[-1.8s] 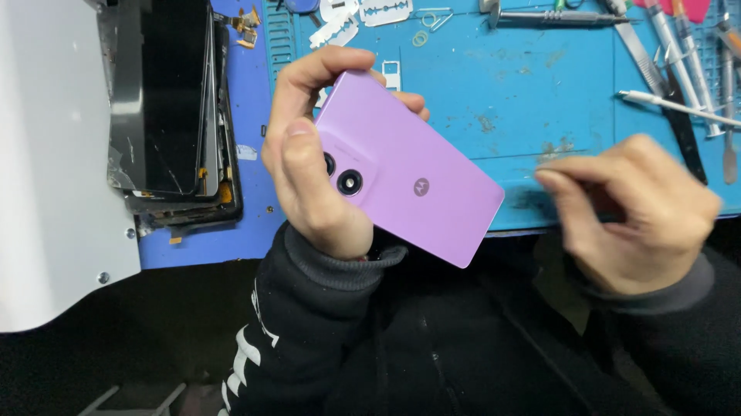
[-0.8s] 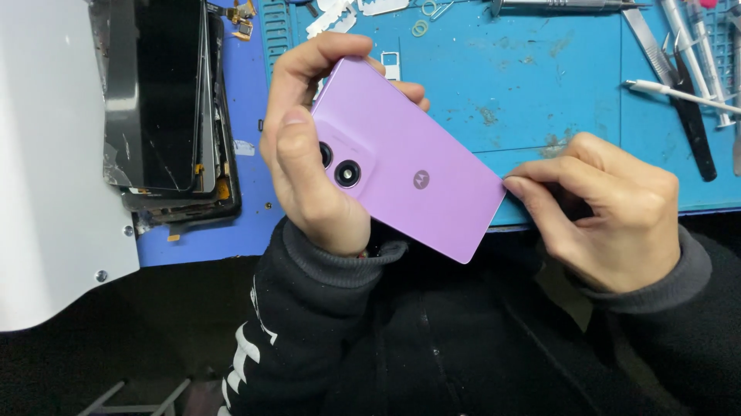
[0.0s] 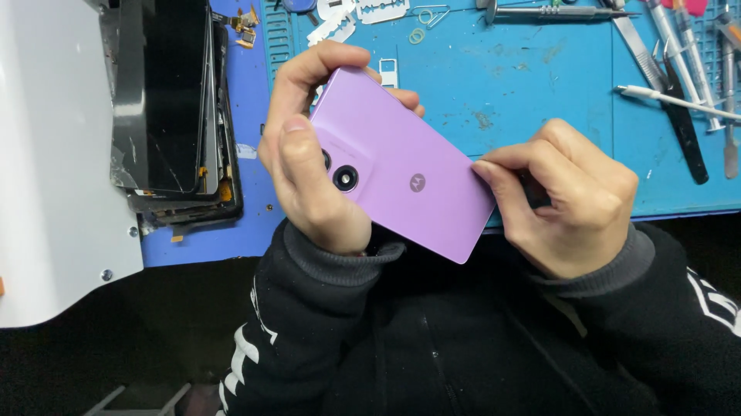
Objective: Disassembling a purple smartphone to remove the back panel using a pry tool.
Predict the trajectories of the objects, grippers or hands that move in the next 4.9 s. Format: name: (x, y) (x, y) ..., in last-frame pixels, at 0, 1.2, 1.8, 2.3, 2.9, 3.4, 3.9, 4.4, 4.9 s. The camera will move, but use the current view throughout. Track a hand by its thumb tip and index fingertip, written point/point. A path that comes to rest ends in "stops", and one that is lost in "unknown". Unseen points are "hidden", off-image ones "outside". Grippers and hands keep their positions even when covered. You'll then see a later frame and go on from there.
right hand: (483, 161)/(492, 159) (506, 179)/(516, 170) (503, 175)/(515, 176) (495, 169)/(506, 170) (505, 179)/(515, 176) (496, 168)/(506, 166) (488, 162)/(497, 160) (495, 168)/(506, 166) (491, 167)/(500, 166)

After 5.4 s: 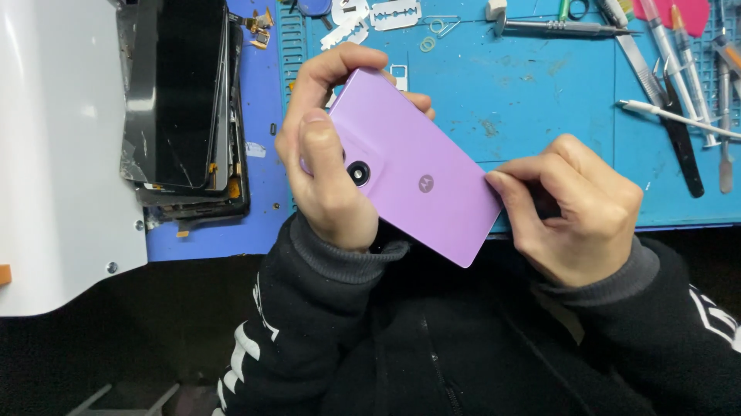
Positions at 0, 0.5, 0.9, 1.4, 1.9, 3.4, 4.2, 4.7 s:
right hand: (496, 171)/(505, 170) (504, 182)/(513, 178) (496, 175)/(507, 174) (499, 179)/(508, 177) (480, 161)/(490, 158) (500, 175)/(512, 173) (490, 168)/(500, 168) (485, 161)/(498, 162)

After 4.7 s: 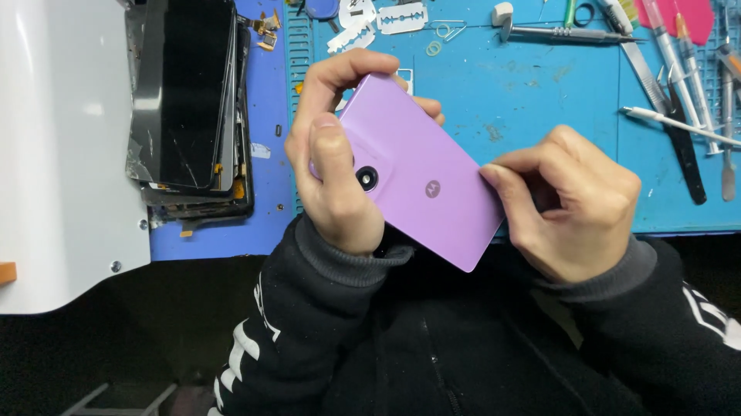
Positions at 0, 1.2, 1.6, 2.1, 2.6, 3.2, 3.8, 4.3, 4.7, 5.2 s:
right hand: (490, 165)/(503, 165) (488, 165)/(501, 165) (483, 155)/(494, 158) (485, 159)/(499, 162) (479, 155)/(490, 155) (472, 146)/(484, 149) (474, 148)/(486, 151) (485, 161)/(495, 162) (474, 153)/(487, 156) (487, 165)/(498, 166)

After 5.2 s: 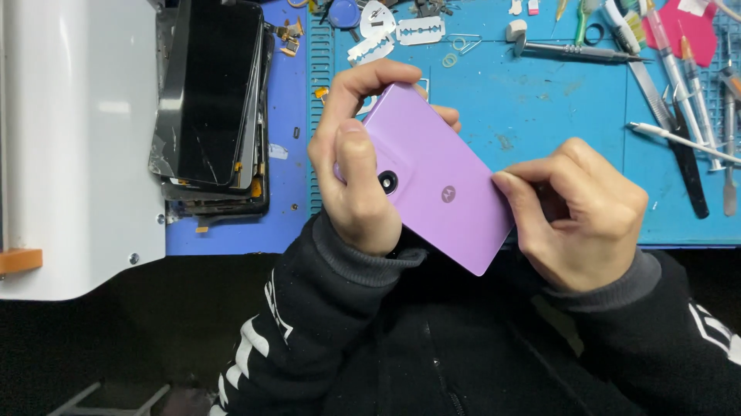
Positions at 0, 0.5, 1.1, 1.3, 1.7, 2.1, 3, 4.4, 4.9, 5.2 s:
right hand: (501, 171)/(512, 172) (494, 162)/(505, 165) (565, 162)/(582, 137) (549, 168)/(554, 142) (494, 170)/(497, 160) (493, 162)/(503, 159) (515, 168)/(525, 159) (507, 169)/(514, 162) (539, 160)/(549, 157) (554, 155)/(562, 155)

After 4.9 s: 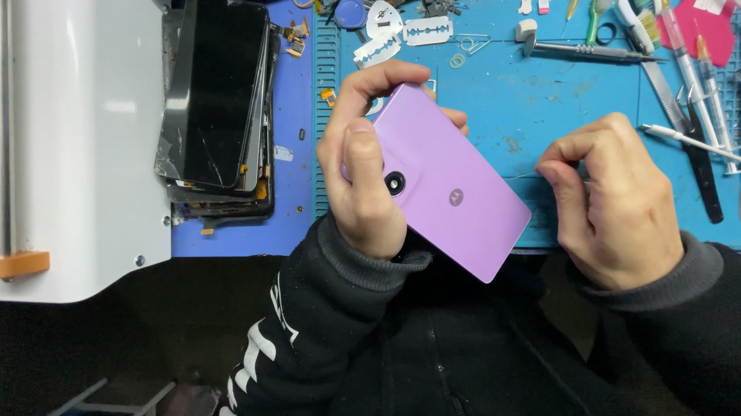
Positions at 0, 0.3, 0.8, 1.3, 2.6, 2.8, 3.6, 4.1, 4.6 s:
right hand: (547, 162)/(558, 160) (562, 157)/(570, 158) (562, 144)/(547, 134) (507, 203)/(506, 173) (557, 134)/(544, 129) (579, 139)/(567, 113) (527, 174)/(537, 170) (568, 142)/(579, 152) (529, 204)/(534, 163)

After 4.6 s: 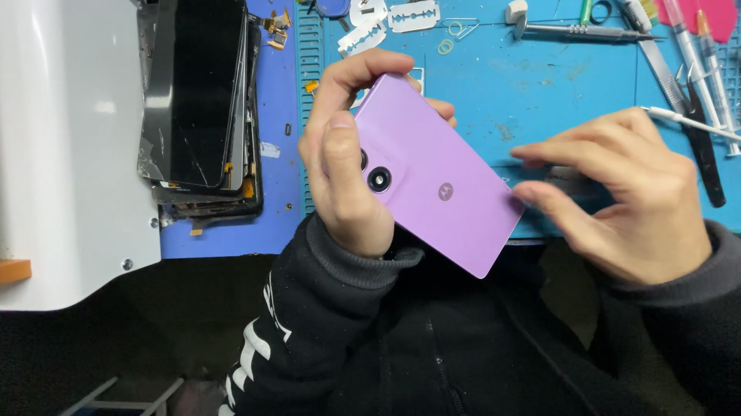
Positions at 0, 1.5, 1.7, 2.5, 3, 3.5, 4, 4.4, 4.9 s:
right hand: (521, 195)/(525, 153) (534, 164)/(542, 140) (522, 196)/(515, 174) (505, 197)/(518, 185) (513, 193)/(524, 177) (532, 186)/(544, 170) (522, 196)/(517, 176) (506, 199)/(519, 185) (511, 190)/(524, 177)

